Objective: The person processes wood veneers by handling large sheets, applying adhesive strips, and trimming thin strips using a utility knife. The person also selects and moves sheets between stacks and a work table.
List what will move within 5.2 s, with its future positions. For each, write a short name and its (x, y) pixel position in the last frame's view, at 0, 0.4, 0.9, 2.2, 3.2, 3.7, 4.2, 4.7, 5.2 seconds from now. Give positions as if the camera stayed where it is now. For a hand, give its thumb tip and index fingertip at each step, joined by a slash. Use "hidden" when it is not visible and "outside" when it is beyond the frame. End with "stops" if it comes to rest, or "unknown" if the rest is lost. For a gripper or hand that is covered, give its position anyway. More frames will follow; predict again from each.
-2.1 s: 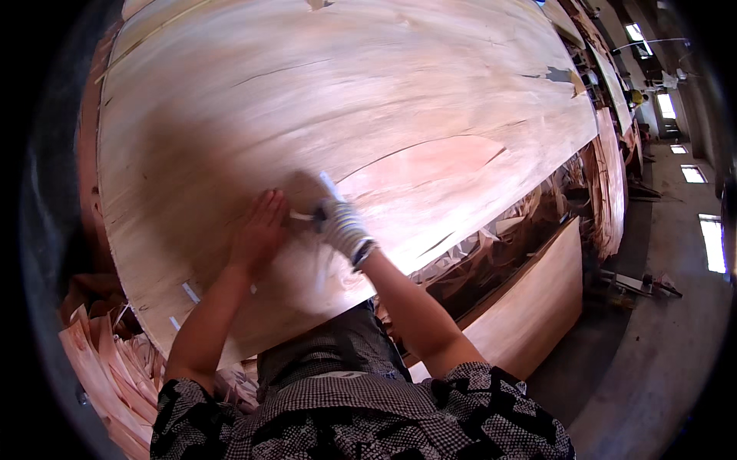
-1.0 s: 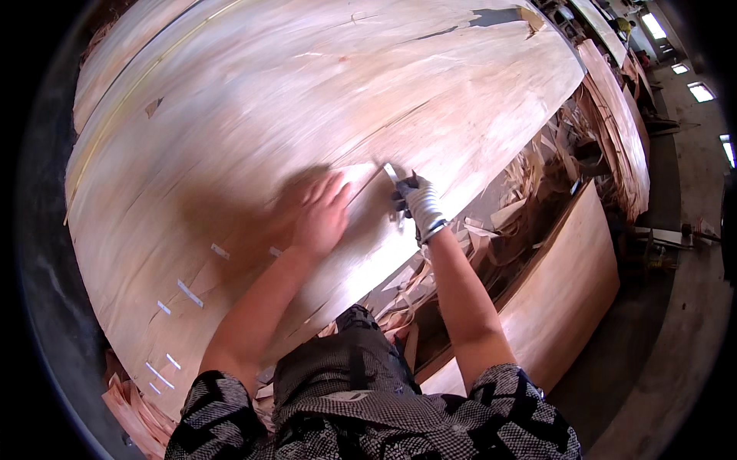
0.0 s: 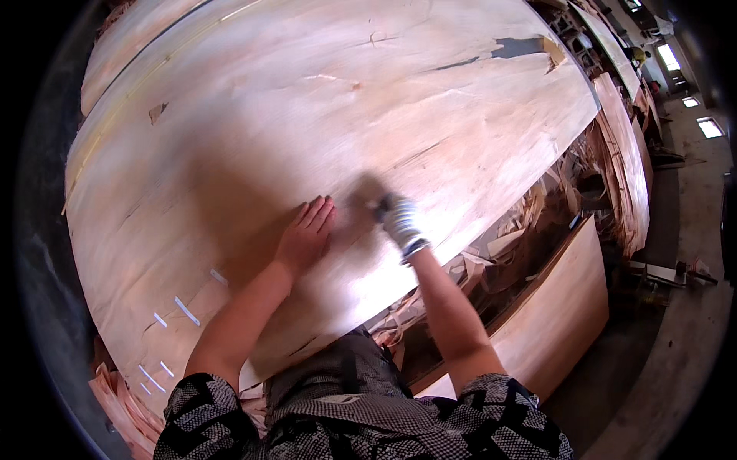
black utility knife: (381, 209) (403, 177) (432, 324) hidden (149, 405) (139, 398) (142, 395) (135, 390) (118, 389)
veneer sheet with dark knots: hidden hidden hidden (148, 420) (148, 420) (148, 420) (147, 433) (123, 432) (123, 432)
white adhesive tape strip: (395, 193) (403, 182) (413, 170) hidden hidden hidden hidden hidden hidden
left hand: (327, 232)/(334, 212) (394, 186)/(400, 164) (221, 294)/(207, 278) (206, 432)/(201, 426) (183, 448)/(177, 448) outside outside/(186, 457) outside/(168, 456) outside/(157, 457)
right hand: (376, 207)/(381, 209) (403, 170)/(411, 172) (418, 307)/(421, 312) (216, 294)/(216, 282) (147, 407)/(147, 404) (133, 398)/(132, 396) (135, 394)/(135, 392) (128, 389)/(128, 387) (109, 386)/(111, 383)

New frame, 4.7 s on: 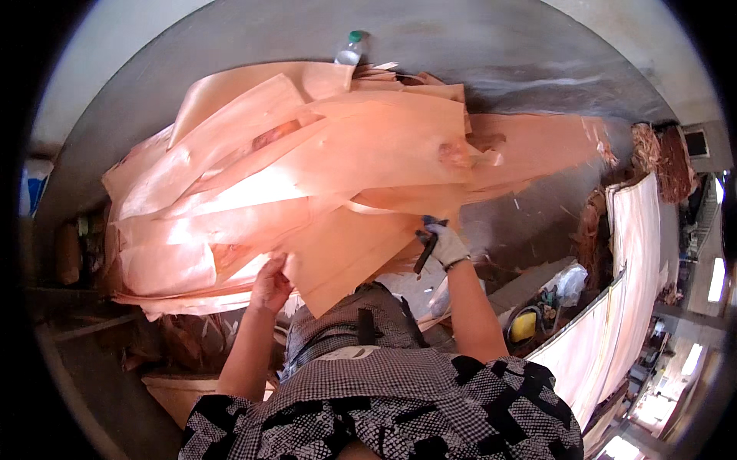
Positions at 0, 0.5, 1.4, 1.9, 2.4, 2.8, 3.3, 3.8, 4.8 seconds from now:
black utility knife: (426, 251) (461, 252) (221, 157) (370, 253) (296, 182) (392, 265) (403, 256) (398, 227) (410, 235)
long wide veneer sheet: hidden hidden hidden hidden (325, 208) (325, 208) (325, 208) (300, 211) (281, 196)
tapered veneer piece: (357, 247) (370, 267) (321, 61) (309, 129) hidden hidden hidden hidden hidden
bunch of loose veneer sheets: (225, 207) (225, 207) (225, 207) (225, 207) (224, 191) (243, 145) (248, 125) (230, 135) (206, 115)
left hand: (280, 257)/(285, 252) (303, 283)/(312, 273) (193, 229)/(212, 217) (299, 273)/(303, 272) (258, 254)/(250, 241) (247, 205)/(233, 169) (212, 191)/(219, 168) (214, 188)/(219, 166) (190, 174)/(194, 155)
right hand: (429, 227)/(427, 220) (469, 223)/(469, 229) (217, 177)/(211, 160) (349, 237)/(349, 234) (266, 170)/(269, 173) (381, 240)/(383, 242) (398, 225)/(398, 233) (376, 230)/(378, 213) (387, 228)/(390, 216)

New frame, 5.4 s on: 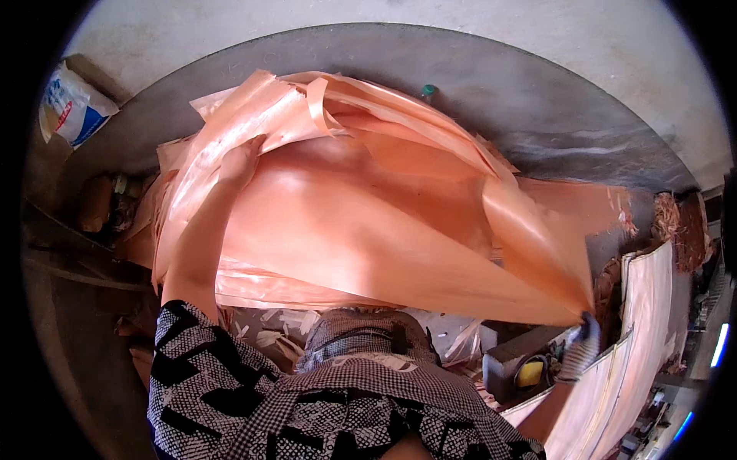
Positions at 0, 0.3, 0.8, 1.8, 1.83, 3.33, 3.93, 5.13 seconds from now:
black utility knife: (579, 333) (636, 425) outside hidden outside outside hidden outside
long wide veneer sheet: (386, 253) (445, 322) (550, 381) outside outside hidden hidden outside
bunch of loose veneer sheets: (271, 109) (275, 136) (291, 167) outside outside hidden hidden hidden
left hand: (258, 148)/(263, 135) (281, 165)/(284, 152) (311, 212)/(312, 192) outside outside unknown
right hand: (581, 329)/(582, 318) (628, 420)/(631, 411) unknown

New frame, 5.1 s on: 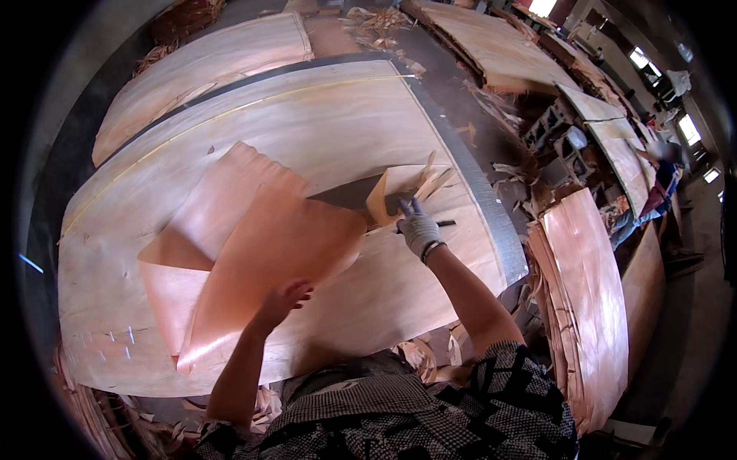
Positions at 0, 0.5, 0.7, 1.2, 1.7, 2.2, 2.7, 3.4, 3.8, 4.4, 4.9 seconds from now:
black utility knife: (424, 228) (381, 190) (432, 194) (398, 191) (413, 213) (382, 264) (359, 275) (293, 282) (288, 315) (309, 241) (463, 238)
long wide veneer sheet: (248, 259) (248, 259) (248, 259) (248, 259) (248, 259) (248, 259) (217, 281) (134, 308) (166, 376) (209, 333) (232, 304)
torn pale veneer scrap: (397, 190) (360, 194) (365, 164) (360, 187) (268, 149) (216, 441) hidden hidden hidden hidden hidden
left hand: (298, 288)/(303, 283) (358, 250)/(352, 234) (376, 219)/(372, 198) (375, 214)/(373, 196) (256, 197)/(253, 184) outside (221, 367)/(186, 346) (109, 367)/(111, 358) outside/(148, 452) (146, 444)/(145, 430) (119, 304)/(128, 298)
right hand: (397, 224)/(393, 219) (365, 180)/(364, 182) (419, 190)/(421, 189) (404, 194)/(404, 195) (421, 211)/(427, 215) (363, 262)/(357, 260) (346, 262)/(343, 262) (277, 269)/(275, 264) (272, 304)/(271, 305) (298, 244)/(298, 240) (445, 228)/(444, 232)

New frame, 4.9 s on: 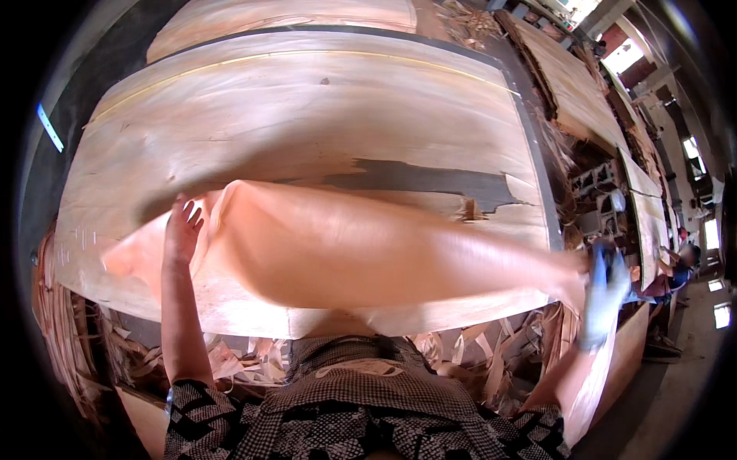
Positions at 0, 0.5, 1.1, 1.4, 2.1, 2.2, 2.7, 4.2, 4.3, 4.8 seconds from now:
black utility knife: (601, 262) (509, 161) (449, 299) (454, 281) (479, 294) (470, 265) (389, 224) (502, 260) (533, 259) (516, 217)
long wide veneer sheet: (357, 247) (370, 209) (384, 206) (385, 212) (367, 212) (341, 229) stops
left hand: (176, 201)/(186, 197) (243, 303)/(241, 298) (238, 234)/(244, 239) (242, 250)/(249, 252) (262, 261)/(265, 278) (281, 244)/(281, 245) (233, 181)/(223, 165) (377, 222)/(372, 204) (374, 223)/(371, 205) (383, 223)/(377, 205)
right hand: (595, 252)/(589, 253) (504, 152)/(505, 150) (453, 280)/(445, 278) (461, 261)/(456, 259) (477, 271)/(475, 274) (462, 261)/(461, 259) (384, 224)/(383, 227) (511, 264)/(512, 261) (536, 264)/(537, 261) (516, 222)/(518, 220)

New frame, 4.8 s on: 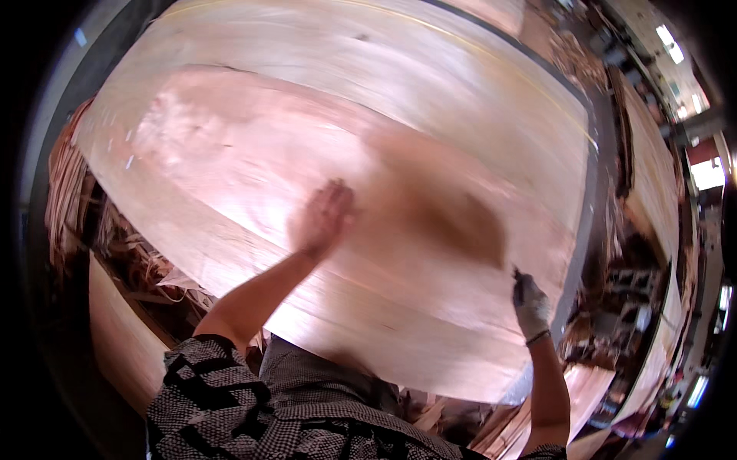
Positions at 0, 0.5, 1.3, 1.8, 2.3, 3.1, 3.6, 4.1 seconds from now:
black utility knife: (519, 283) (274, 115) (373, 134) (533, 224) (580, 245) (638, 387) hidden hidden
long narrow veneer strip: hidden hidden hidden (421, 177) (421, 177) (401, 136) (251, 199) (244, 222)
left hand: (345, 215)/(347, 190) (216, 107)/(207, 87) (246, 108)/(254, 95) (324, 135)/(336, 117) (316, 134)/(327, 115) (294, 92)/(296, 87) (141, 193)/(129, 170) (163, 235)/(171, 223)
right hand: (516, 289)/(520, 286) (276, 119)/(281, 114) (371, 142)/(378, 130) (532, 227)/(536, 223) (572, 257)/(582, 247) (656, 374)/(671, 365) (483, 315)/(494, 311) (437, 406)/(439, 407)

